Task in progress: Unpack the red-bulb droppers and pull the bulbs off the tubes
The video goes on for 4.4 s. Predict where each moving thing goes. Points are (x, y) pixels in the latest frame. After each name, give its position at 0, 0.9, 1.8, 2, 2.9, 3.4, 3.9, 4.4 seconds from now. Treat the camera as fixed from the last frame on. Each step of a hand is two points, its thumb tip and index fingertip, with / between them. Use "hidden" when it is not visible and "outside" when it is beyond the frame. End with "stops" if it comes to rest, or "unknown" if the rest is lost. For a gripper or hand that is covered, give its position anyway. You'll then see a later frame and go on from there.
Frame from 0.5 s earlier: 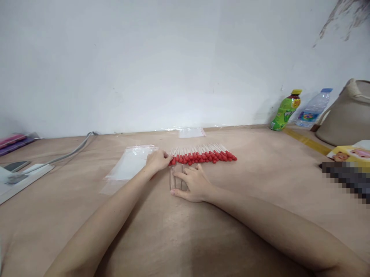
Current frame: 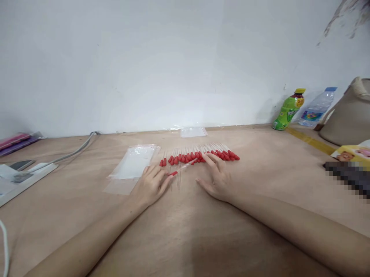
red rubber bulb: (173, 175) (185, 183) (185, 186) (185, 186) (142, 166) hidden hidden hidden
clear dropper tube: (187, 165) (194, 183) (194, 186) (194, 186) (192, 171) (181, 177) stops
left hand: (171, 176)/(169, 175) (187, 185)/(191, 181) (185, 187)/(189, 186) (185, 188)/(189, 186) (149, 165)/(146, 166) (151, 163)/(148, 165) (165, 162)/(159, 163) (162, 160)/(160, 156)
right hand: (199, 178)/(202, 156) (195, 187)/(192, 183) (197, 187)/(195, 187) (199, 187)/(195, 187) (200, 175)/(196, 175) (182, 183)/(183, 174) (192, 176)/(187, 172) (200, 177)/(196, 175)

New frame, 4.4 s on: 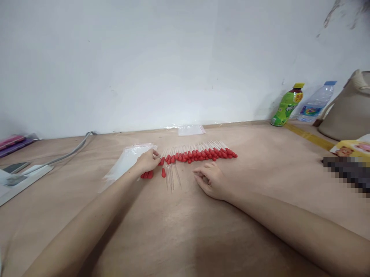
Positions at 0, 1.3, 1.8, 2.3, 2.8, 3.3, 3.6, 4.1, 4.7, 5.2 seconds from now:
red rubber bulb: (157, 158) hidden (185, 185) (182, 186) (181, 188) (142, 159) (139, 168) hidden hidden (142, 171)
clear dropper tube: (161, 150) (189, 182) (191, 185) (192, 186) (192, 187) (196, 171) (184, 174) (173, 180) stops
red rubber bulb: (162, 162) (162, 162) (162, 162) (162, 162) (162, 162) (162, 162) (162, 162) (163, 160) (157, 157) (184, 179)
clear dropper tube: (164, 153) (164, 153) (164, 153) (164, 153) (164, 153) (164, 153) (164, 153) (166, 152) (167, 144) (197, 178)
left hand: (159, 159)/(157, 155) (184, 185)/(189, 179) (185, 187)/(187, 185) (182, 190)/(187, 186) (181, 190)/(186, 188) (145, 160)/(145, 161) (146, 163)/(143, 164) (164, 161)/(158, 163) (156, 160)/(154, 160) (180, 182)/(180, 181)
right hand: (198, 176)/(194, 174) (190, 184)/(187, 181) (194, 186)/(192, 188) (195, 188)/(192, 187) (197, 188)/(193, 186) (199, 174)/(193, 170) (188, 175)/(183, 174) (174, 179)/(174, 175) (183, 178)/(181, 166) (198, 180)/(195, 176)

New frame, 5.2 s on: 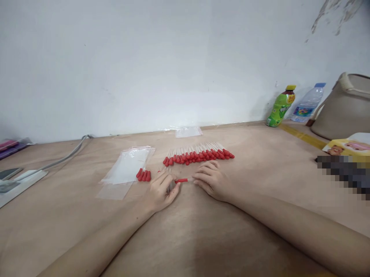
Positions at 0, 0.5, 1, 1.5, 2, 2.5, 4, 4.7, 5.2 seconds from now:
red rubber bulb: (182, 181) hidden hidden hidden (184, 191) (147, 165) hidden (152, 174) (152, 174)
clear dropper tube: (194, 179) (190, 184) (191, 186) (193, 188) (194, 190) (192, 174) (175, 183) stops
red rubber bulb: (165, 160) (165, 160) (165, 160) (165, 160) (165, 160) (165, 160) (156, 153) (180, 180) (182, 183)
clear dropper tube: (170, 152) (170, 152) (170, 152) (170, 152) (170, 152) (170, 152) (162, 141) (192, 179) (190, 183)
left hand: (178, 184)/(178, 183) (188, 186)/(192, 181) (187, 188)/(190, 186) (186, 191)/(189, 189) (185, 194)/(189, 192) (149, 165)/(152, 164) (159, 153)/(156, 156) (181, 184)/(182, 178) (185, 187)/(190, 180)
right hand: (195, 182)/(193, 177) (193, 187)/(190, 184) (195, 188)/(191, 190) (198, 190)/(194, 189) (201, 192)/(194, 190) (201, 178)/(193, 172) (193, 186)/(191, 176) (195, 182)/(192, 179) (192, 187)/(188, 185)

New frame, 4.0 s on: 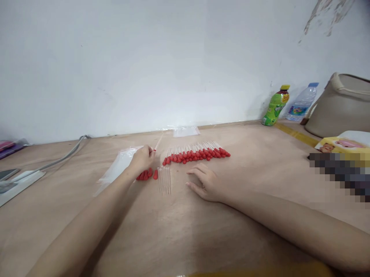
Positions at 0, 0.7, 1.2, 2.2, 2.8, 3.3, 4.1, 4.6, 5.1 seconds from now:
red rubber bulb: (153, 152) (177, 179) (178, 182) (182, 188) (153, 175) (135, 167) hidden hidden hidden
clear dropper tube: (159, 141) (188, 178) (186, 181) (189, 187) (193, 183) (189, 175) (173, 179) (175, 181) hidden
red rubber bulb: hidden (164, 162) (164, 162) (164, 162) (164, 162) (164, 162) (164, 161) (160, 165) (181, 182)
clear dropper tube: hidden (167, 154) (167, 154) (167, 154) (167, 154) (167, 154) (168, 153) (169, 153) (193, 181)
left hand: (156, 153)/(154, 156) (178, 182)/(179, 176) (182, 185)/(186, 179) (181, 189)/(186, 188) (173, 184)/(177, 183) (145, 166)/(139, 164) (171, 164)/(165, 163) (161, 169)/(159, 170) (179, 187)/(181, 179)
right hand: (189, 184)/(187, 174) (192, 180)/(188, 177) (188, 186)/(185, 184) (192, 190)/(190, 188) (203, 185)/(196, 183) (196, 179)/(189, 177) (168, 194)/(175, 179) (191, 179)/(188, 161) (195, 183)/(193, 181)

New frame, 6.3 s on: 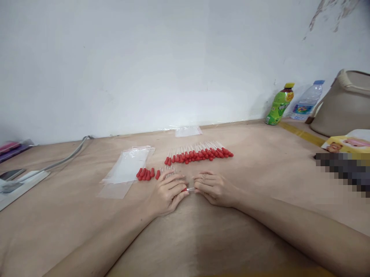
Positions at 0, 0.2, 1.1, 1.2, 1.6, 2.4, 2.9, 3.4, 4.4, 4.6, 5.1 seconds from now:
red rubber bulb: (185, 189) (185, 190) (150, 169) (149, 169) hidden hidden hidden hidden hidden hidden hidden
clear dropper tube: (193, 189) (194, 190) (185, 176) (182, 179) (177, 182) stops
red rubber bulb: (166, 162) (166, 162) (166, 162) (166, 162) (166, 162) (158, 154) (180, 179) (186, 183) (188, 189) (187, 189) (164, 173)
clear dropper tube: (170, 153) (170, 153) (170, 153) (170, 153) (170, 153) (164, 142) (193, 178) (192, 182) (195, 188) (196, 189) (205, 173)
left hand: (187, 192)/(189, 191) (187, 194)/(189, 193) (157, 169)/(153, 167) (159, 170)/(154, 168) (162, 164)/(159, 165) (159, 154)/(158, 157) (181, 181)/(182, 178) (187, 186)/(191, 182) (186, 190)/(191, 189) (186, 192)/(191, 190) (164, 175)/(166, 173)
right hand: (197, 191)/(195, 191) (199, 192)/(194, 191) (188, 177)/(186, 178) (184, 178)/(183, 180) (172, 199)/(175, 184) (187, 192)/(186, 165) (199, 185)/(194, 174) (196, 187)/(191, 183) (200, 190)/(194, 191) (202, 192)/(194, 191) (212, 177)/(205, 172)

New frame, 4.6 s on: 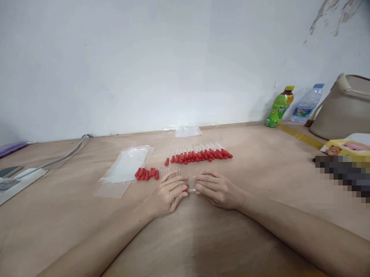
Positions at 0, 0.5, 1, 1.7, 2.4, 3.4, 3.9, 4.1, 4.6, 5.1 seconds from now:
red rubber bulb: (186, 190) (162, 173) (145, 164) hidden hidden hidden hidden hidden hidden hidden
clear dropper tube: (195, 190) (204, 174) (190, 172) (179, 180) stops
red rubber bulb: (167, 162) (167, 162) (167, 162) (167, 162) (159, 153) (184, 189) (184, 186) (184, 187) (162, 170) (144, 156)
clear dropper tube: (171, 154) (171, 154) (171, 154) (171, 154) (162, 139) (191, 188) (190, 186) (190, 187) (202, 178) (189, 174)
left hand: (185, 193)/(190, 191) (163, 175)/(165, 173) (151, 164)/(147, 166) (165, 160)/(160, 162) (158, 156)/(157, 157) (185, 191)/(189, 186) (184, 189)/(189, 186) (184, 189)/(189, 187) (171, 184)/(176, 182) (144, 159)/(145, 153)
right hand: (201, 192)/(193, 191) (211, 178)/(204, 173) (196, 175)/(192, 174) (176, 192)/(179, 179) (177, 198)/(178, 175) (194, 189)/(192, 187) (192, 187)/(190, 190) (193, 188)/(190, 191) (207, 181)/(201, 181) (194, 178)/(189, 176)

